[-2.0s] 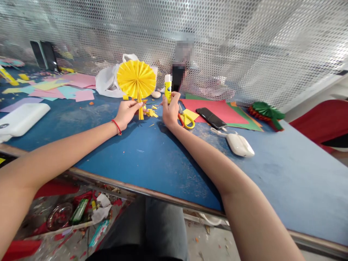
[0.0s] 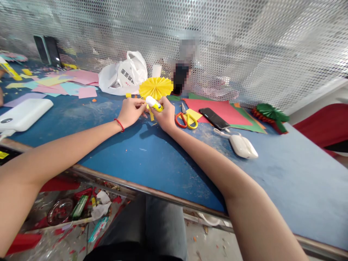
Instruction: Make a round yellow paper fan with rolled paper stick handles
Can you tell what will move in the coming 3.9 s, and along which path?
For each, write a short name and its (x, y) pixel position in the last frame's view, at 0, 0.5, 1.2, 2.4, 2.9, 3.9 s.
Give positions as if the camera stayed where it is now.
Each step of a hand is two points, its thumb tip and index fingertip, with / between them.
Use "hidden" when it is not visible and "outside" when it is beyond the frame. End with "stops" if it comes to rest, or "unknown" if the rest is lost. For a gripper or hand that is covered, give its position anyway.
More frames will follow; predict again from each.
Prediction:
yellow pleated paper fan: (156, 88) (153, 91) (152, 91) (147, 91) (146, 80) (143, 97)
yellow glue stick: (154, 104) (157, 102) (159, 102) (180, 90) (184, 83) (162, 100)
left hand: (148, 105)/(150, 109) (146, 105)/(144, 113) (147, 104)/(144, 112) (130, 88)/(127, 91) (127, 73)/(117, 78) (159, 104)/(153, 106)
right hand: (151, 107)/(159, 107) (153, 105)/(163, 107) (155, 105)/(164, 107) (166, 96)/(177, 94) (166, 93)/(178, 94) (151, 102)/(158, 107)

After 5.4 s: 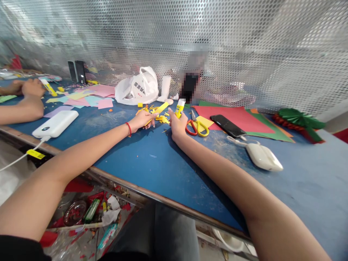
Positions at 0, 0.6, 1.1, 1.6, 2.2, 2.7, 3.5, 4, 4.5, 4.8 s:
yellow pleated paper fan: (159, 110) (159, 111) (157, 110) (151, 106) (154, 107) (158, 104) (161, 127) (159, 129) stops
yellow glue stick: (179, 109) (179, 109) (179, 109) (178, 108) (180, 108) (178, 102) (176, 103) (168, 114) (166, 114) (163, 114)
left hand: (160, 113)/(154, 125) (157, 114)/(154, 125) (157, 111)/(153, 124) (151, 107)/(151, 119) (154, 109)/(153, 120) (153, 108)/(153, 118) (156, 122)/(147, 128) (157, 126)/(152, 127) (159, 132)/(154, 127) (158, 131)/(154, 127)
right hand: (168, 107)/(172, 114) (169, 107)/(171, 114) (167, 106)/(168, 115) (169, 101)/(163, 110) (171, 99)/(167, 111) (185, 94)/(180, 107) (166, 101)/(175, 108) (159, 114)/(171, 117) (158, 114)/(167, 117) (156, 115)/(164, 117)

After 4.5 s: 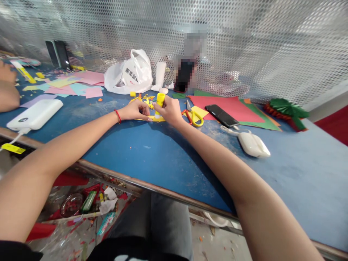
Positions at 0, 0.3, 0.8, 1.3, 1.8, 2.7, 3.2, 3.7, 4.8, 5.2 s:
yellow glue stick: (159, 103) (157, 103) (154, 104) (163, 106) (167, 106) (181, 98) (164, 103) (160, 102) (155, 102) (155, 102)
right hand: (152, 104)/(161, 107) (150, 104)/(158, 107) (149, 105)/(155, 106) (158, 105)/(164, 107) (162, 107)/(167, 108) (174, 96)/(176, 102) (159, 102)/(166, 106) (152, 101)/(159, 105) (149, 102)/(154, 105) (150, 103)/(154, 106)

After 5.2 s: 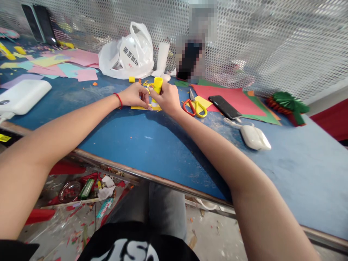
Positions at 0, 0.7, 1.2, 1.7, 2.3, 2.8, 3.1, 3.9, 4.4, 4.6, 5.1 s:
yellow glue stick: (157, 89) (166, 91) (173, 92) (177, 84) (179, 92) (167, 90) (162, 87) (158, 90) (166, 91) (171, 92) (191, 77)
right hand: (151, 90)/(156, 93) (160, 91)/(165, 95) (167, 92)/(172, 96) (169, 83)/(174, 91) (172, 90)/(178, 95) (159, 88)/(168, 95) (152, 87)/(162, 93) (152, 91)/(157, 96) (158, 93)/(164, 97) (164, 93)/(168, 97) (184, 74)/(191, 71)

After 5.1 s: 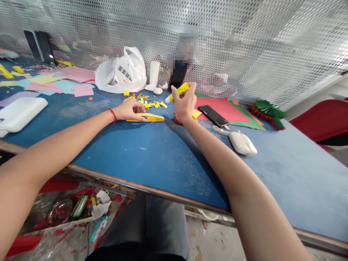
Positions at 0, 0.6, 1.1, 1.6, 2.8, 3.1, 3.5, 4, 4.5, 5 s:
yellow pleated paper fan: (148, 117) (149, 112) (148, 94) (144, 91) (134, 92) (128, 95) (129, 97) (125, 104) (131, 119) (140, 98)
yellow glue stick: (179, 92) (190, 86) (171, 100) (176, 96) stops
left hand: (147, 122)/(143, 117) (153, 113)/(149, 110) (145, 93)/(143, 93) (140, 89)/(136, 92) unknown
right hand: (173, 89)/(180, 86) (182, 89)/(186, 83) (166, 105)/(173, 102) (169, 101)/(183, 91) (155, 104)/(150, 97) (153, 106)/(148, 100) (150, 108)/(146, 102) (145, 102)/(143, 103) (149, 76)/(158, 75) (176, 95)/(179, 92)

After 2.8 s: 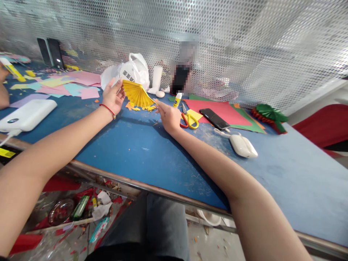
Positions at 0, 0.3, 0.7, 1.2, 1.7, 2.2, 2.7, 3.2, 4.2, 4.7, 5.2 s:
yellow pleated paper fan: (138, 95) (133, 98) (133, 100) (129, 107) (135, 120) (144, 101) (144, 101) (149, 119) (156, 143) (162, 149) (168, 148)
right hand: (158, 107)/(153, 100) (156, 108)/(151, 102) (153, 110)/(149, 104) (149, 105)/(147, 106) (154, 82)/(161, 81) (179, 98)/(181, 96) (180, 109)/(187, 102) (173, 72)/(184, 78) (165, 79)/(170, 81) (157, 85)/(164, 82) (158, 87)/(163, 83)

